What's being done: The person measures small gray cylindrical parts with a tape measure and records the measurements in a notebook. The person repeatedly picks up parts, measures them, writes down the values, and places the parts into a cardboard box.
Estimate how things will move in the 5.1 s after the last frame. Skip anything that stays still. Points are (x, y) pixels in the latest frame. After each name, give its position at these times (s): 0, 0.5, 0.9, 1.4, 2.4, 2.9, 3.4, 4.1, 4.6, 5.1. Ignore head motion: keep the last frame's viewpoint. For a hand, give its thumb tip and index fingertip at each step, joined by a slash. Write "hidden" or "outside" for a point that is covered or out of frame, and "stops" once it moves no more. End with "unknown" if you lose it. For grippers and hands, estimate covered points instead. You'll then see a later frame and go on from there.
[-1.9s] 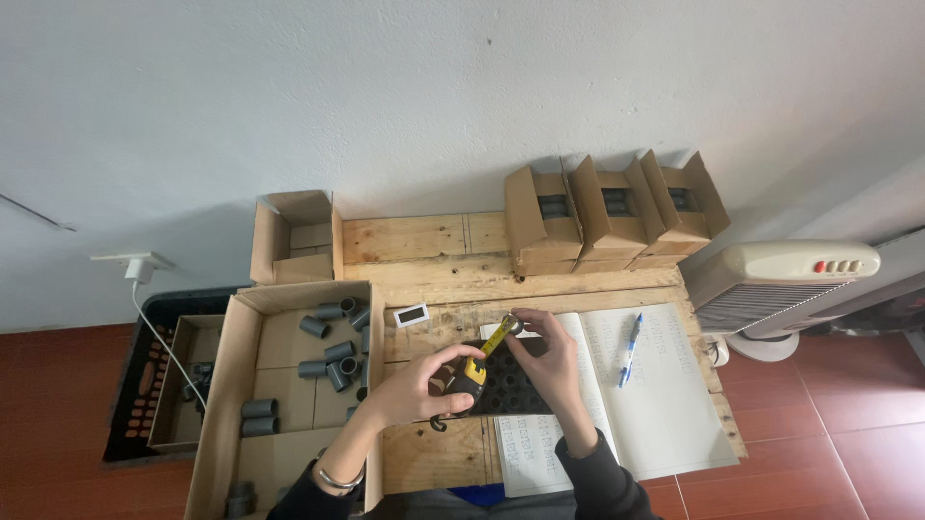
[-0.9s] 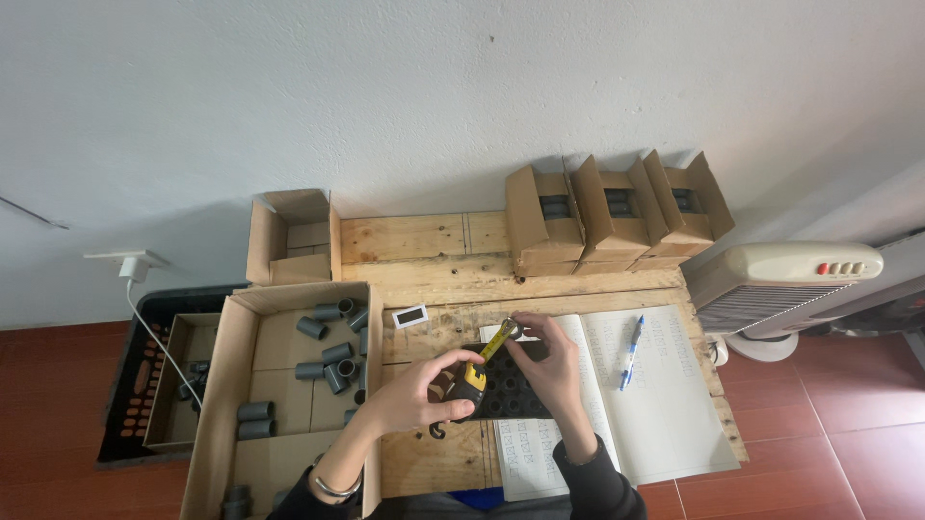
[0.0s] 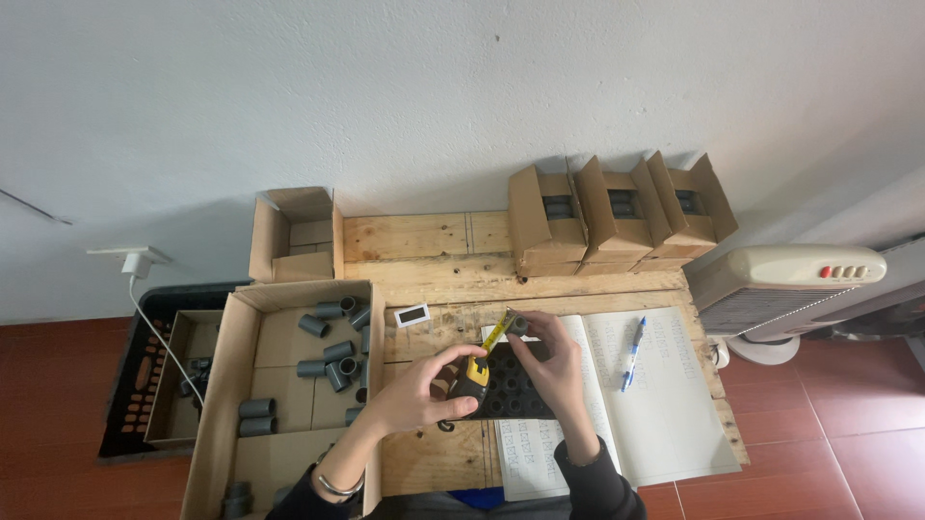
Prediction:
right hand: (510, 338)/(518, 317) (519, 334)/(515, 311) (522, 334)/(516, 310) (521, 333)/(514, 310) (539, 325)/(523, 320) (538, 325)/(522, 321) (538, 325)/(522, 320) (518, 341)/(530, 319) stops

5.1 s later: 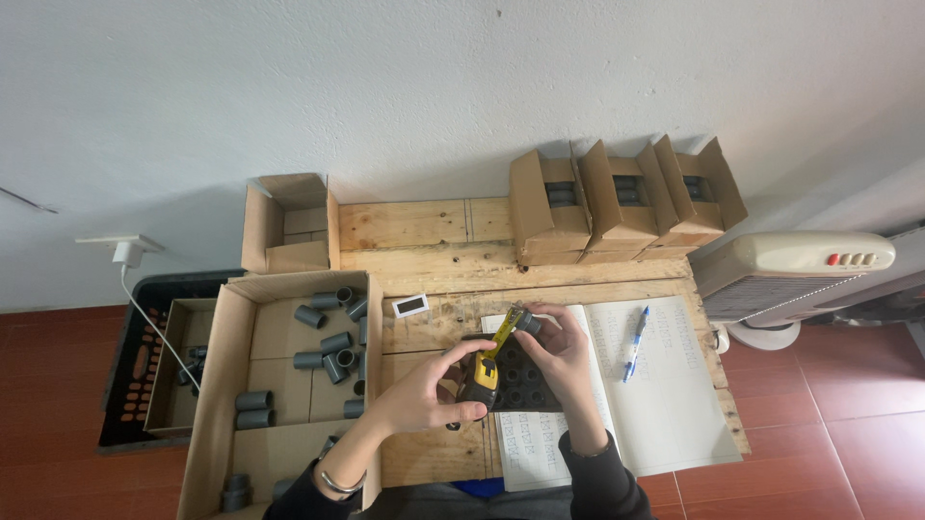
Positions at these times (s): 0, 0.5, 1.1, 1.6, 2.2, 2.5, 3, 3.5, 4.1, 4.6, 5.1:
yellow and black tape measure: (481, 381) (480, 381) (481, 381) (481, 380) (481, 380) (480, 380) (442, 336) (432, 373) hidden hidden hidden
small gray cylindrical pipe fitting: (529, 322) (528, 320) (525, 320) (533, 323) (532, 323) (532, 323) (537, 314) (528, 327) (530, 352) stops
left hand: (488, 412)/(499, 349) (487, 411)/(498, 348) (487, 411)/(499, 348) (488, 409)/(498, 349) (488, 409)/(498, 348) (488, 408)/(498, 348) (462, 359)/(446, 310) (440, 395)/(428, 356) (465, 360)/(471, 343) stops
right hand: (519, 335)/(530, 313) (519, 332)/(523, 306) (516, 334)/(528, 295) (519, 331)/(532, 309) (519, 332)/(532, 311) (519, 332)/(532, 311) (527, 326)/(542, 299) (526, 333)/(526, 315) (536, 358)/(529, 348) (555, 337)/(549, 330) (652, 335)/(639, 320)

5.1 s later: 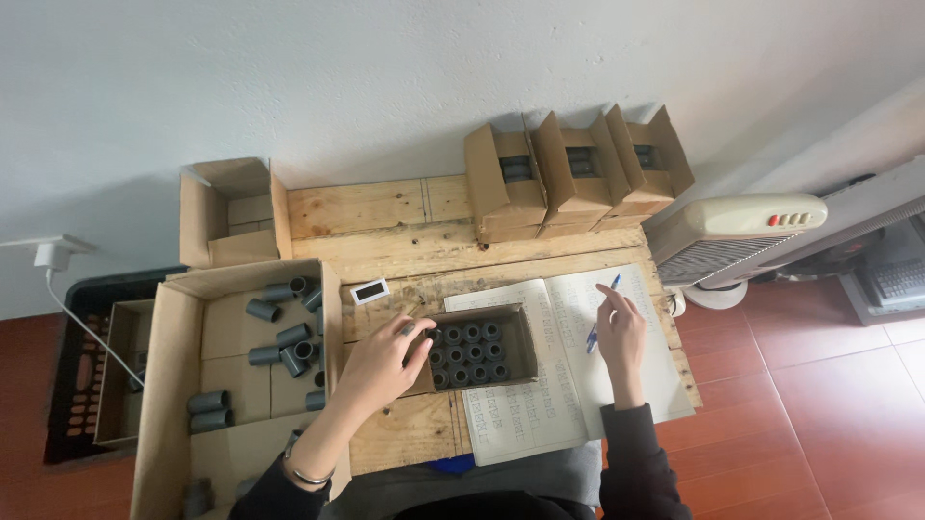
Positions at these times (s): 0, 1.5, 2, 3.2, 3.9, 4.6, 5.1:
yellow and black tape measure: hidden hidden hidden (375, 366) (398, 364) (394, 309) (432, 354)
small gray cylindrical pipe fitting: (197, 495) (197, 495) (197, 495) hidden (483, 293) stops
blue and white pen: (603, 313) (629, 331) (611, 331) stops
left hand: (428, 344)/(438, 327) (430, 345)/(438, 328) (426, 340)/(433, 311) (237, 430)/(239, 398) (393, 337)/(394, 304) (404, 336)/(395, 294) (430, 380)/(444, 326)
right hand: (609, 303)/(597, 289) (630, 328)/(624, 309) (642, 321)/(623, 308) (504, 337)/(491, 336) (466, 314)/(474, 286) (472, 311)/(481, 287) (469, 311)/(482, 286)

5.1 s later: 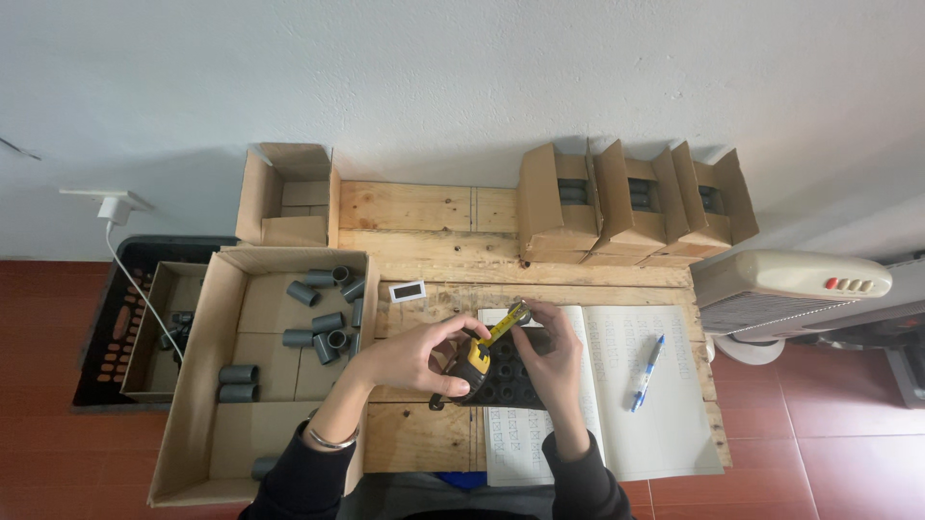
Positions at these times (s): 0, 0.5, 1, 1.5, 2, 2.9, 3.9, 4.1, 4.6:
left hand: (468, 394)/(486, 341) (468, 394)/(485, 342) (470, 395)/(485, 344) (469, 395)/(486, 343) (470, 402)/(489, 337) (469, 404)/(488, 338) (470, 416)/(493, 347) stops
right hand: (511, 330)/(528, 306) (511, 329)/(527, 307) (511, 329)/(525, 307) (512, 329)/(526, 307) (513, 327)/(525, 301) (516, 328)/(527, 299) (553, 321)/(536, 303) stops

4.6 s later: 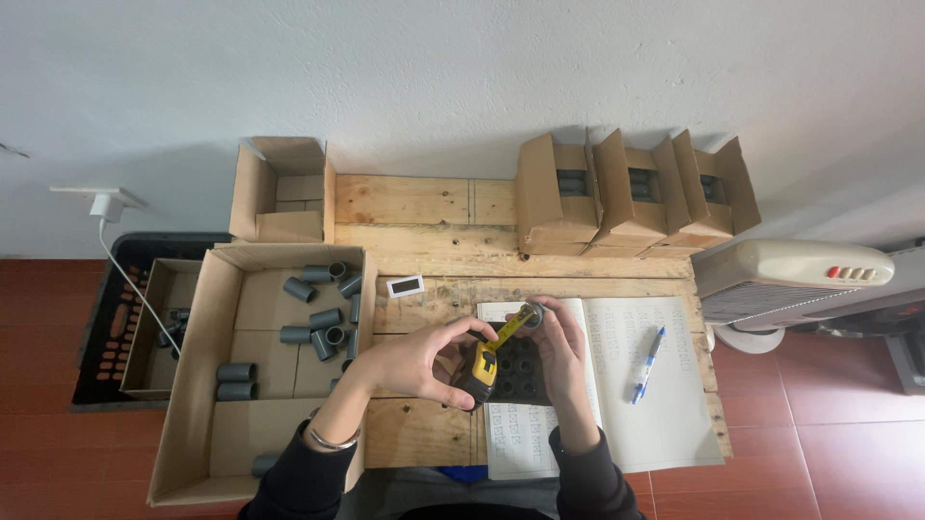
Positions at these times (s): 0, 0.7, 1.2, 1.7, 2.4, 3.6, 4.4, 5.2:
right hand: (553, 313)/(534, 298) (552, 312)/(533, 297) (544, 316)/(551, 300) (523, 322)/(542, 295) (523, 324)/(542, 297) (537, 318)/(541, 292) (523, 322)/(541, 299) (524, 323)/(541, 301)

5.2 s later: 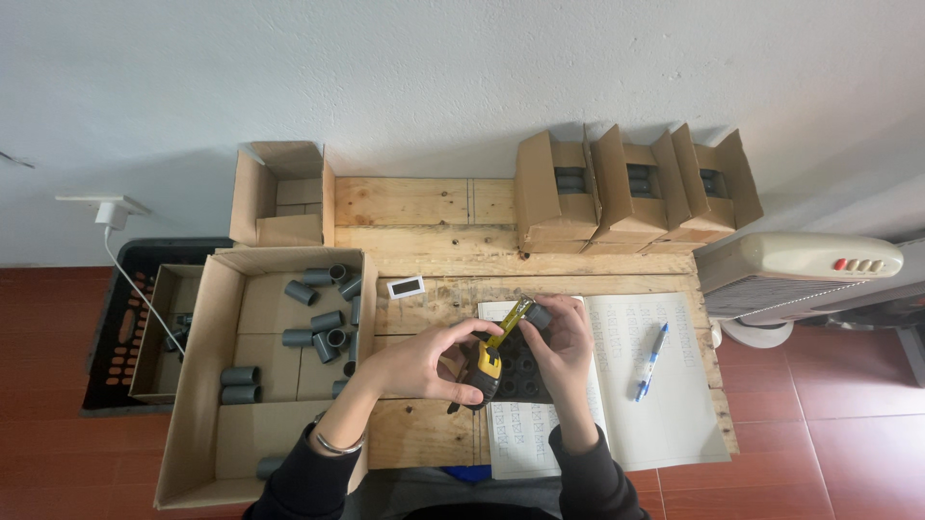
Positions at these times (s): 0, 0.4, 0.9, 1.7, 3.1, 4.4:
yellow and black tape measure: (484, 370) (483, 370) (434, 314) (432, 351) (420, 350) (420, 350)
small gray cylindrical pipe fitting: (538, 315) (538, 315) (546, 309) (535, 306) (554, 379) hidden
left hand: (482, 403)/(502, 334) (482, 404)/(500, 334) (453, 346)/(447, 293) (434, 367)/(427, 343) (502, 362)/(501, 358) (533, 397)/(525, 392)
right hand: (522, 321)/(539, 300) (522, 322)/(539, 300) (532, 319)/(544, 296) (538, 314)/(543, 295) (550, 391)/(554, 379) (553, 396)/(560, 383)

